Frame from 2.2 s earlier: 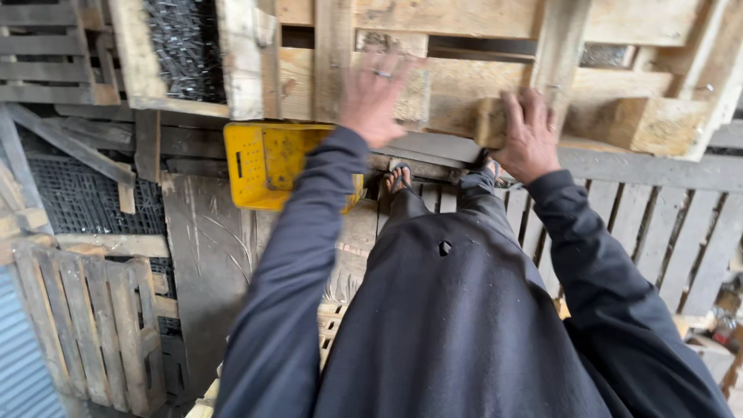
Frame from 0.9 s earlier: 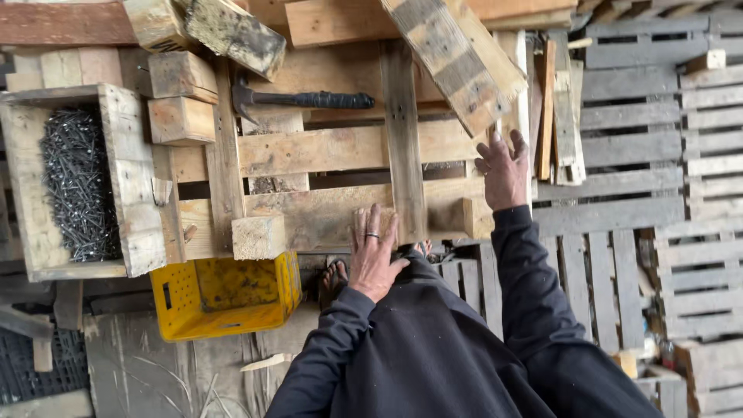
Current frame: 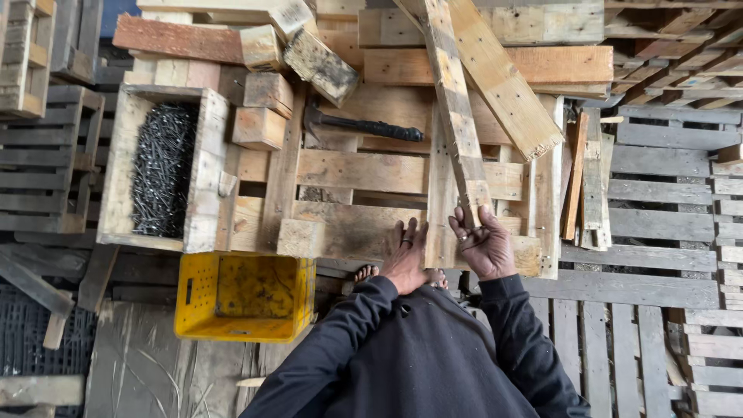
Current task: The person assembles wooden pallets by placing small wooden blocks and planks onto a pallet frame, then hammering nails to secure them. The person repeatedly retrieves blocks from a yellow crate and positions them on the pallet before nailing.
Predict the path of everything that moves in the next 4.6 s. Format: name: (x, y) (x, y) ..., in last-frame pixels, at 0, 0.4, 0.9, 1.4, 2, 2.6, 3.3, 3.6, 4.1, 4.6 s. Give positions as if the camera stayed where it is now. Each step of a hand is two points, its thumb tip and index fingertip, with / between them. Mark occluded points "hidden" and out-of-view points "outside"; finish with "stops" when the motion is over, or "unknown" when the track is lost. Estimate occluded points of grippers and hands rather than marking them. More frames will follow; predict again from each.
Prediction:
striped weathered wooden plank: (455, 104) (436, 155) (405, 257) (407, 269) (404, 271) (401, 271) (396, 272) (395, 273) (388, 266) (394, 245)
left hand: (442, 274)/(421, 224) (403, 166)/(407, 118) (385, 281)/(398, 224) (386, 298)/(394, 242) (478, 308)/(498, 249) (477, 307)/(495, 252) (477, 312)/(497, 257) (479, 309)/(500, 255) (481, 320)/(501, 248) (421, 285)/(413, 262)
right hand: (484, 206)/(473, 201) (475, 276)/(490, 252) (542, 285)/(547, 277) (506, 297)/(529, 272) (496, 283)/(504, 252) (493, 288)/(500, 254) (497, 289)/(500, 255) (495, 288)/(503, 254) (500, 281)/(506, 250) (468, 332)/(468, 328)

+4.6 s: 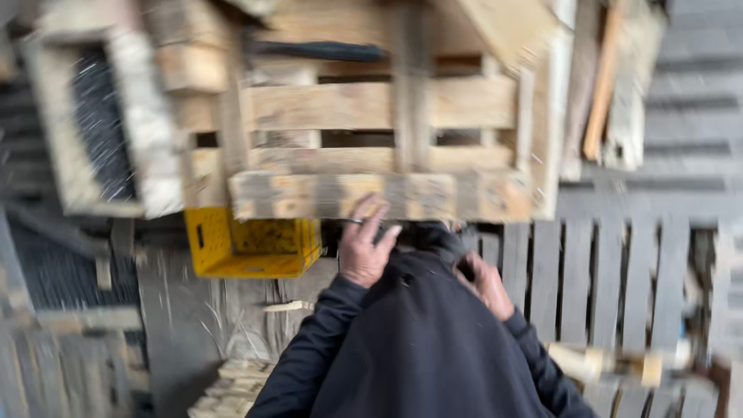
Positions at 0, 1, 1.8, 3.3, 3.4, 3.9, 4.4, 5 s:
claw hammer with black grip: (308, 51) (308, 51) (308, 51) (308, 51) (308, 51) (308, 51) (308, 51) (319, 62)
handful of nails: hidden hidden (108, 164) (134, 175) (132, 163) (123, 173) (141, 185) (262, 158)
left hand: (396, 228)/(386, 205) (110, 171)/(101, 165) (90, 153)/(94, 147) (107, 165)/(117, 160) (107, 155)/(119, 152) (101, 164)/(105, 152) (129, 179)/(128, 166) (244, 143)/(260, 146)
right hand: (456, 269)/(457, 265) (170, 143)/(157, 136) (153, 124)/(157, 123) (134, 133)/(144, 131) (119, 129)/(129, 131) (152, 141)/(155, 138) (190, 98)/(183, 92) (358, 86)/(364, 64)

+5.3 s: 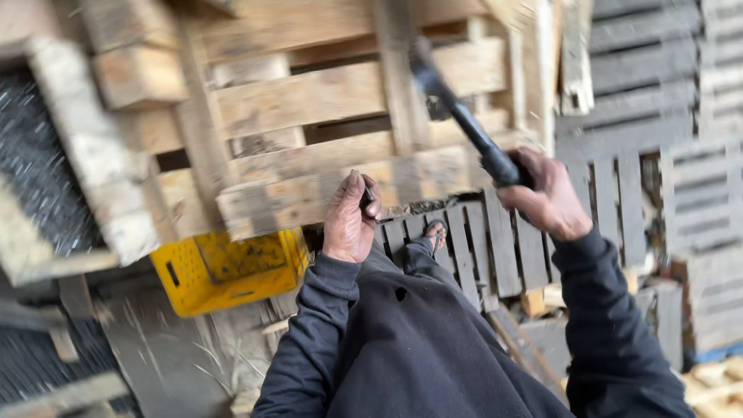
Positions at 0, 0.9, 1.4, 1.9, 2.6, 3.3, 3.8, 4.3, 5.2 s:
striped weathered wooden plank: (377, 186) (362, 185) (354, 190) (358, 192) (360, 194) (362, 195) (360, 186) stops
claw hammer with black grip: (467, 122) (499, 244) (538, 257) (589, 290) (555, 250) outside (598, 253) (516, 235) (484, 278)
handful of nails: (367, 197) (479, 169) (493, 176) (485, 150) (483, 142) (484, 145) (479, 134) (476, 136) (467, 157)
left hand: (354, 176)/(368, 184) (490, 174)/(489, 170) (506, 184)/(509, 176) (500, 150)/(501, 141) (487, 141)/(489, 133) (491, 139)/(493, 136) (491, 129)/(488, 129) (486, 120)/(475, 127) (479, 160)/(466, 160)
right hand: (504, 194)/(498, 168) (476, 283)/(477, 285) (503, 290)/(499, 291) (530, 303)/(518, 298) (536, 279)/(524, 289) outside/(737, 392) (550, 286)/(549, 288) (503, 271)/(497, 275) (476, 272)/(462, 281)

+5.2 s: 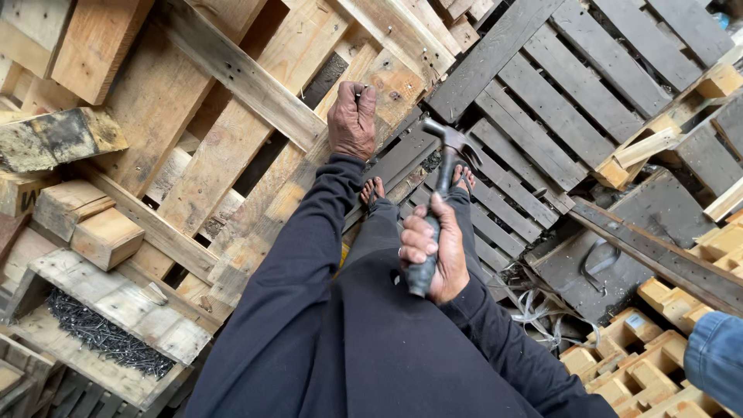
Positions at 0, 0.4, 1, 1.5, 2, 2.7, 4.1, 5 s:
claw hammer with black grip: (439, 197) (429, 205) (448, 143) (518, 83) (470, 81) (486, 94) (469, 97) outside
handful of nails: (359, 93) (355, 93) (364, 84) (372, 72) (330, 67) (386, 72) (375, 73) (312, 63)
left hand: (370, 87)/(363, 95) (369, 80)/(361, 91) (383, 78)/(379, 69) (379, 69)/(377, 57) (333, 63)/(338, 59) (401, 69)/(388, 60) (390, 69)/(387, 69) (314, 63)/(303, 43)
right hand: (436, 194)/(424, 212) (427, 199)/(416, 216) (448, 189)/(450, 189) (470, 175)/(460, 175) (492, 132)/(496, 147) (481, 153)/(486, 166) (462, 155)/(470, 160) (673, 102)/(633, 109)

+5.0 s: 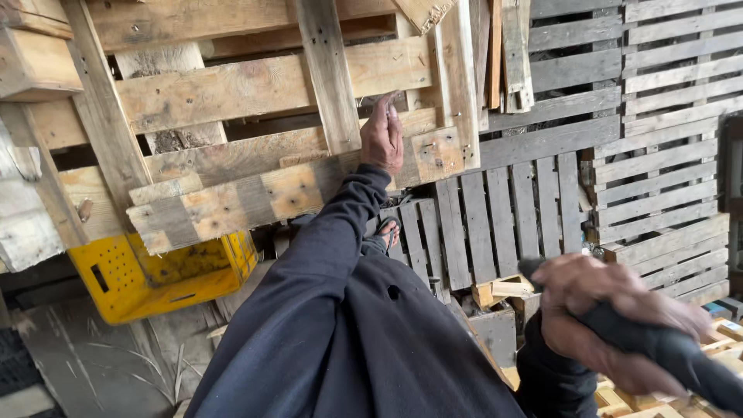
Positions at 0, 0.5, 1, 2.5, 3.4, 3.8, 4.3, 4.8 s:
striped weathered wooden plank: (308, 189) (308, 188) (305, 187) (304, 190) (318, 175) (329, 172) (323, 182) (307, 186)
claw hammer with black grip: (662, 348) (665, 322) hidden (452, 201) (336, 103) stops
handful of nails: (390, 110) (380, 106) (377, 104) (389, 103) hidden hidden hidden hidden
left hand: (392, 111)/(395, 93) (384, 98)/(387, 96) (383, 95)/(383, 88) (392, 96)/(396, 94) (199, 232)/(145, 194) (185, 226)/(130, 171) (309, 222)/(284, 154) (295, 221)/(271, 157)
right hand: (608, 321)/(582, 308) (618, 295)/(585, 276) unknown

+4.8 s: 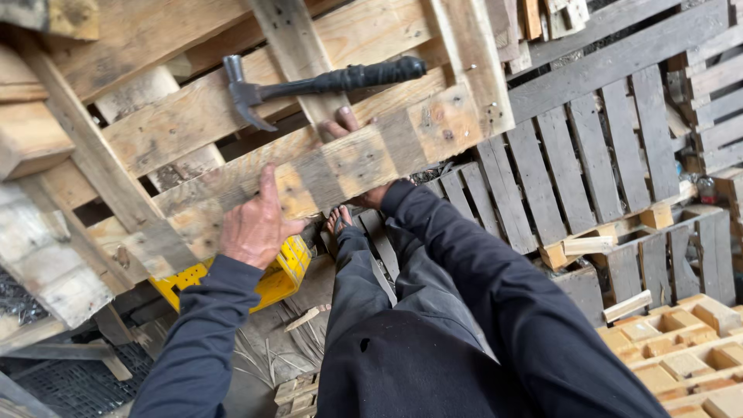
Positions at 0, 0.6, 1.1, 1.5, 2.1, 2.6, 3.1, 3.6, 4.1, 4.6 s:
striped weathered wooden plank: (319, 180) (318, 186) (309, 187) (312, 177) (312, 154) (319, 153) (320, 143) (305, 156) stops
claw hammer with black grip: (319, 84) (319, 84) (319, 84) (319, 84) (319, 84) (319, 84) (319, 84) (319, 84) (312, 38) (421, 243)
handful of nails: hidden hidden hidden hidden hidden hidden hidden (297, 248) (285, 251) (307, 164)
left hand: (310, 224)/(267, 161) (297, 229)/(251, 174) (288, 232)/(246, 174) (302, 220)/(258, 154) (309, 197)/(253, 124) (305, 196)/(257, 130) (296, 183)/(260, 155) (280, 242)/(281, 228) (263, 238)/(267, 234) (320, 158)/(323, 160)
right hand: (331, 189)/(322, 145) (308, 190)/(300, 156) (313, 196)/(304, 160) (317, 193)/(309, 145) (331, 167)/(330, 100) (332, 168)/(326, 110) (332, 176)/(320, 108) (380, 202)/(361, 180) (365, 47)/(368, 19) (404, 281)/(408, 271)

